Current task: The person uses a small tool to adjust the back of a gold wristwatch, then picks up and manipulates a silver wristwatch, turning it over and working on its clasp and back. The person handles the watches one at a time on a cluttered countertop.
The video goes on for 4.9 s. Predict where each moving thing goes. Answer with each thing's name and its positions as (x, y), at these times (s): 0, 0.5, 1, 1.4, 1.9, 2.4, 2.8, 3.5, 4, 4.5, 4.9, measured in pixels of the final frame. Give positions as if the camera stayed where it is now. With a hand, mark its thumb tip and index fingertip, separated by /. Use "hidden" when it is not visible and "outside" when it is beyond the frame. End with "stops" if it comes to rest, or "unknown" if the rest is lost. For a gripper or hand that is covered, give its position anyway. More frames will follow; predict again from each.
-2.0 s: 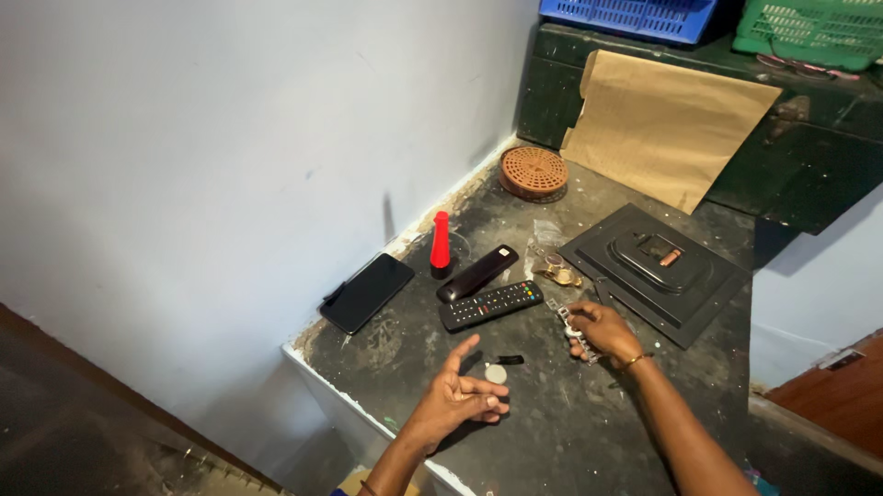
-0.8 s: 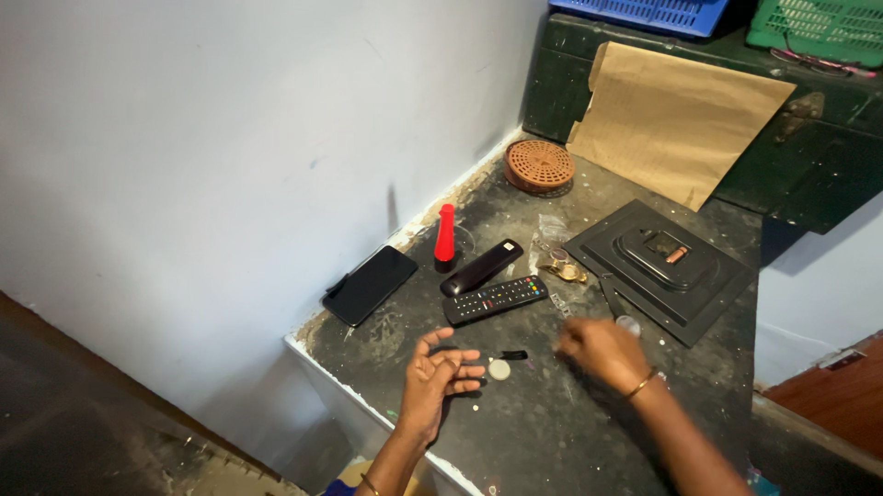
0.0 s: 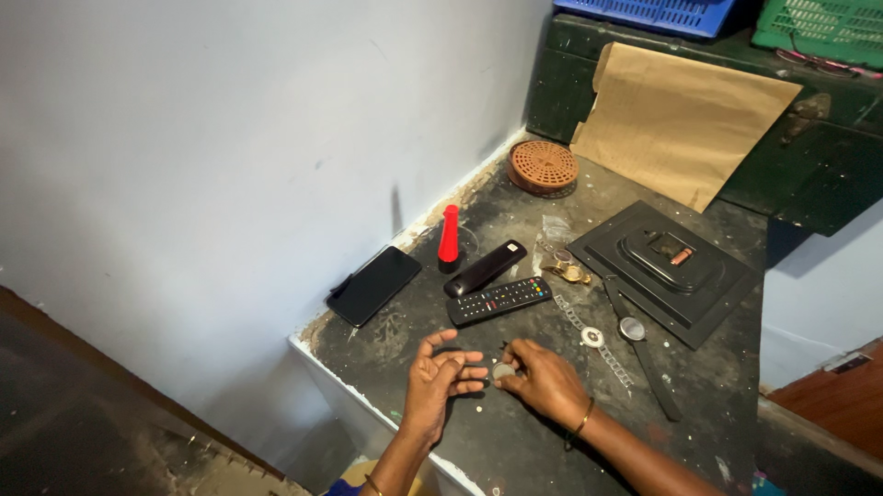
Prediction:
round silver watch back cover: (502, 372) (580, 328) (595, 336) stops
gold wristwatch: (571, 273) (571, 273) (571, 273) (571, 273) (571, 273) (557, 268) (556, 268) (556, 265) (539, 290) (480, 367) (489, 370)
left hand: (458, 355)/(454, 334) (458, 355)/(457, 334) (458, 356)/(457, 336) (459, 355)/(458, 336) (462, 356)/(461, 338) (463, 358)/(464, 340) (463, 364)/(465, 342) (465, 364)/(471, 346) (467, 362)/(474, 345) (456, 342)/(488, 354) (470, 355)/(479, 354)
right hand: (498, 383)/(510, 361) (583, 320)/(580, 314) (601, 327)/(595, 322) (610, 319)/(602, 315) (585, 306)/(583, 291) (570, 281)/(574, 270) (571, 280)/(576, 271) (568, 279)/(575, 277) (554, 302)/(550, 288) (505, 373)/(497, 353) (504, 371)/(496, 363)

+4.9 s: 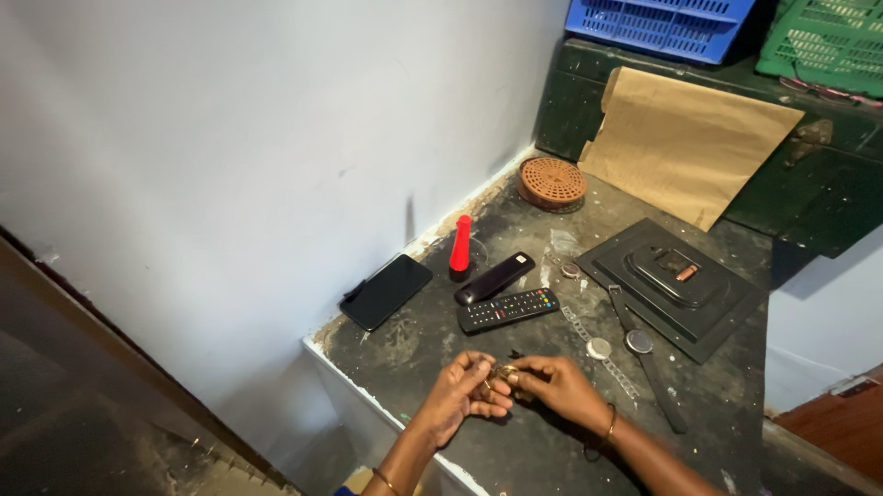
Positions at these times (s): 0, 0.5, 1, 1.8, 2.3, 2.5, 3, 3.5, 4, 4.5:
left hand: (484, 361)/(492, 362) (495, 372)/(494, 355) (499, 380)/(491, 350) (487, 375)/(478, 351) (473, 357)/(460, 350) (469, 357)/(457, 349) (481, 369)/(470, 355) (495, 385)/(485, 356) (501, 394)/(491, 349) (505, 406)/(496, 355)
right hand: (515, 379)/(507, 372) (518, 373)/(506, 376) (517, 376)/(509, 370) (520, 372)/(510, 365) (517, 377)/(508, 376) (515, 378)/(507, 377) (517, 373)/(508, 373) (520, 367)/(507, 360) (520, 369)/(508, 350) (521, 364)/(512, 341)

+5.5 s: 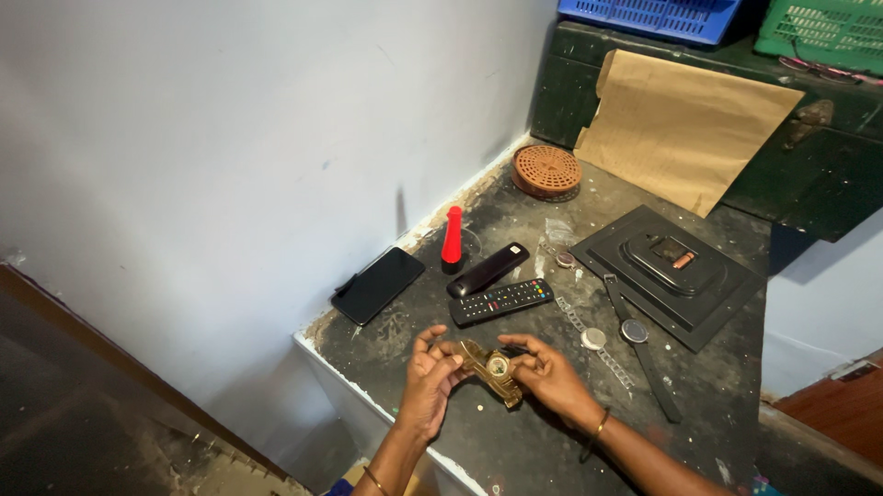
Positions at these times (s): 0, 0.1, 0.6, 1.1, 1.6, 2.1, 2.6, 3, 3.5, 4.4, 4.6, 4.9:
gold wristwatch: (495, 371) (495, 371) (498, 375) (503, 379) (506, 388) (513, 405) (497, 377) (492, 377) (480, 367) (475, 362) stops
left hand: (458, 357)/(445, 326) (461, 359)/(450, 328) (472, 363)/(474, 338) (483, 369)/(477, 361) (483, 373)/(476, 354) (509, 406)/(505, 369) (488, 379)/(484, 363) (490, 380)/(494, 368) (479, 366)/(482, 356) (475, 362)/(479, 348) stops
right hand: (511, 369)/(500, 340) (512, 372)/(500, 347) (507, 367)/(500, 372) (510, 366)/(506, 370) (507, 374)/(505, 378) (504, 392)/(502, 380) (522, 353)/(516, 329) (520, 354)/(518, 319) (516, 361)/(515, 342) (524, 346)/(519, 338) stops

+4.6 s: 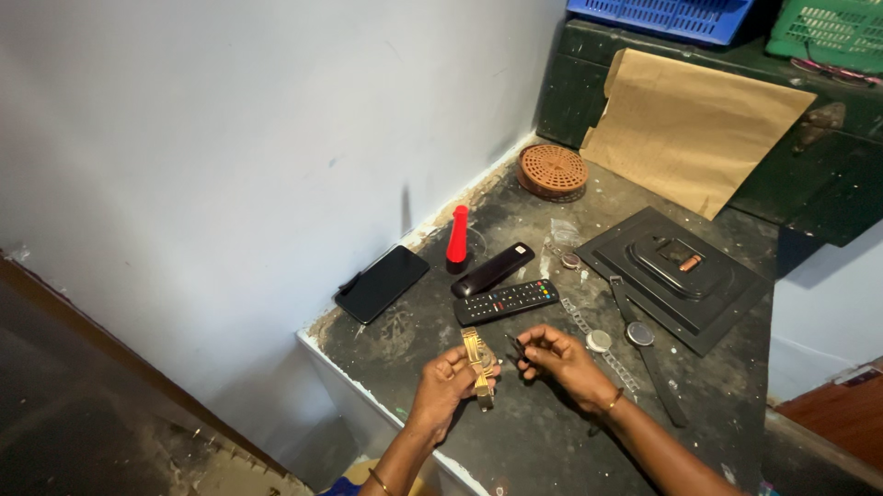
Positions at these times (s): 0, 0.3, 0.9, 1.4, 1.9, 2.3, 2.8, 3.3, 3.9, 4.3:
small black tool: (517, 347) (514, 348) (512, 350) (508, 353) (497, 364) stops
right hand: (527, 350)/(519, 344) (528, 350)/(521, 345) (522, 356)/(516, 352) (523, 354)/(518, 344) (511, 366)/(508, 367) (507, 374)/(505, 372) (506, 374)/(507, 377) (512, 371)/(506, 368) stops

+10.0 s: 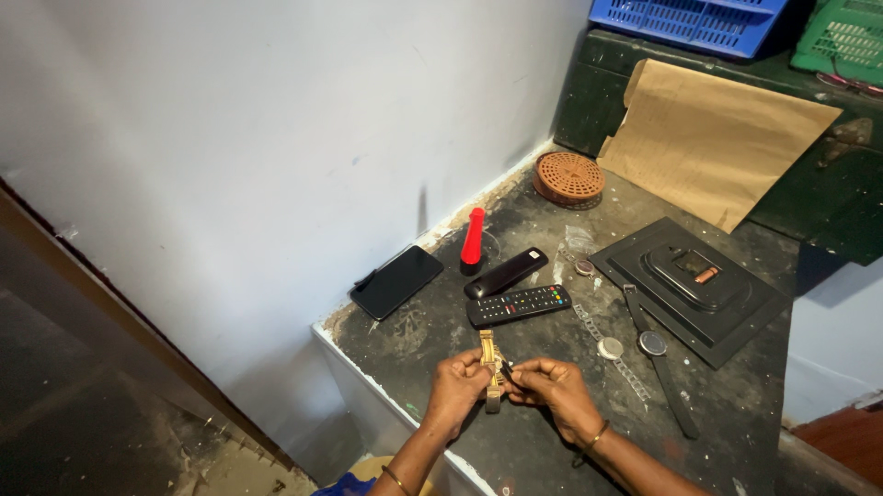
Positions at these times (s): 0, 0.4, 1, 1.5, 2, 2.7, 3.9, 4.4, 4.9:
small black tool: (506, 372) (506, 372) (504, 372) (504, 372) (506, 372) (519, 359) (513, 367) stops
right hand: (521, 373)/(513, 371) (521, 372)/(514, 371) (519, 372)/(511, 370) (520, 372)/(512, 369) (522, 370)/(512, 369) (529, 357)/(522, 358) (527, 364)/(519, 361) (526, 371)/(519, 362) (525, 372)/(517, 363)

